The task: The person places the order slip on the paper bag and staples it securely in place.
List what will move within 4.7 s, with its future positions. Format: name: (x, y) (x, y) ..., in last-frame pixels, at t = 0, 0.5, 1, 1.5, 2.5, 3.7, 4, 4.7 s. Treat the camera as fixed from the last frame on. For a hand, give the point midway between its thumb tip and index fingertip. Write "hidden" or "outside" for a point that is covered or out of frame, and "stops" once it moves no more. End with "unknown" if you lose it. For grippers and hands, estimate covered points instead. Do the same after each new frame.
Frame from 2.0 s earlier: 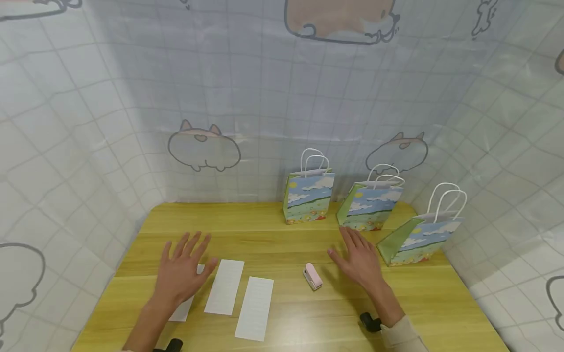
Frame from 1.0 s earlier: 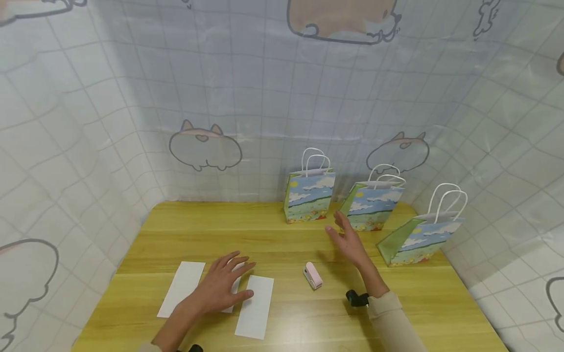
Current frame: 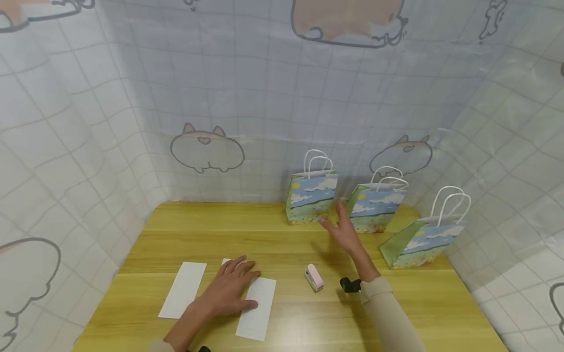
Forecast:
landscape-print paper bag: (312, 198) (312, 198) (312, 198) (311, 197) (307, 203) (302, 206) (300, 207) (296, 211)
white order slip: (256, 309) (258, 307) (258, 306) (257, 306) (257, 307) (256, 310) (257, 306) (262, 297)
left hand: (250, 291) (250, 291) (249, 289) (250, 290) (251, 293) (251, 285) (251, 281) (253, 273)
right hand: (323, 210) (321, 203) (321, 198) (319, 197) (316, 198) (315, 200) (316, 201) (312, 204)

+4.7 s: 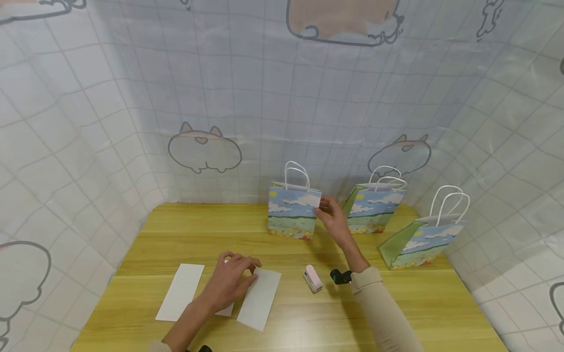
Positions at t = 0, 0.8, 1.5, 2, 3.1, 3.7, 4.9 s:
landscape-print paper bag: (293, 211) (290, 218) (285, 223) (285, 227) (280, 234) (281, 236) (285, 239)
white order slip: (260, 299) (265, 288) (268, 261) (281, 250) (280, 233) (279, 233) (283, 234)
left hand: (251, 275) (252, 269) (255, 253) (263, 243) (260, 224) (259, 221) (267, 218)
right hand: (310, 205) (304, 212) (302, 218) (301, 219) (297, 226) (295, 226) (291, 221)

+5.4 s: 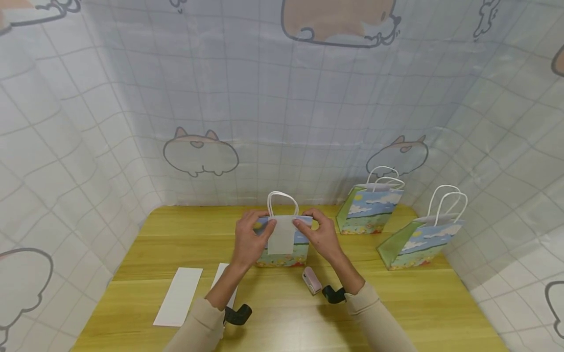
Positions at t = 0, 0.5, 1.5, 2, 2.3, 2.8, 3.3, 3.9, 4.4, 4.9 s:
right hand: (289, 222) (289, 224) (288, 225) (302, 227) (310, 238) (307, 270) (304, 285) (303, 287) stops

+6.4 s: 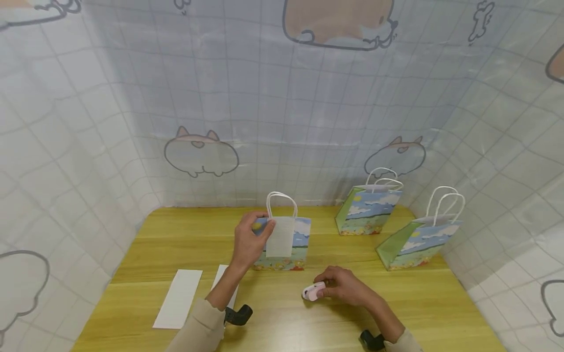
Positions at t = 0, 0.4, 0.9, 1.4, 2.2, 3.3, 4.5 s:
small pink stapler: (314, 291) (315, 292) (316, 290) (322, 270) (326, 243) (320, 203) (285, 205)
right hand: (308, 291) (310, 294) (310, 291) (316, 270) (318, 239) (315, 199) (276, 203)

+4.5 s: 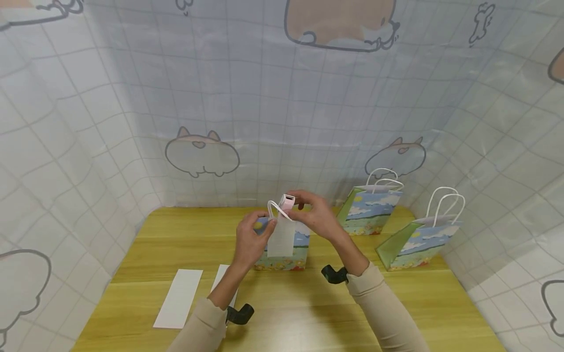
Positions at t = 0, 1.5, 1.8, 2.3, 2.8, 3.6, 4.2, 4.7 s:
right hand: (277, 204) (273, 212) (272, 213) (272, 211) (272, 212) (273, 219) stops

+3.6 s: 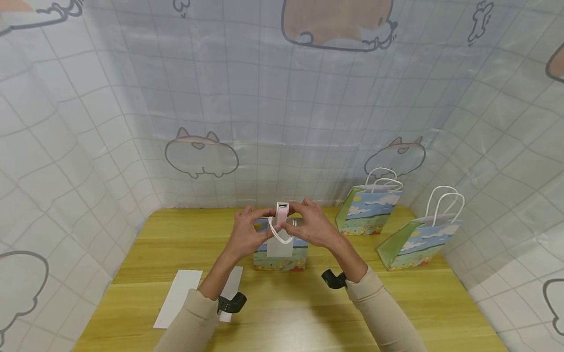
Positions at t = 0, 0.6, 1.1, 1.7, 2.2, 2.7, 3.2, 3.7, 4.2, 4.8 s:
landscape-print paper bag: (281, 244) (281, 245) (282, 245) (282, 245) (283, 247) (283, 246) (283, 247) (283, 246) (280, 244) (261, 232)
white order slip: (280, 239) (280, 239) (281, 239) (281, 240) (282, 241) (282, 241) (281, 241) (281, 239) (279, 237) (259, 226)
small pink stapler: (282, 214) (282, 214) (282, 215) (283, 215) (283, 216) (283, 217) (283, 216) (306, 198) (323, 209) (320, 260)
left hand: (271, 221) (271, 221) (272, 222) (272, 223) (273, 225) (272, 225) (263, 227) (259, 238) (253, 240) (232, 228)
right hand: (272, 220) (272, 219) (272, 220) (273, 221) (274, 222) (275, 223) (275, 221) (295, 202) (315, 210) (310, 260)

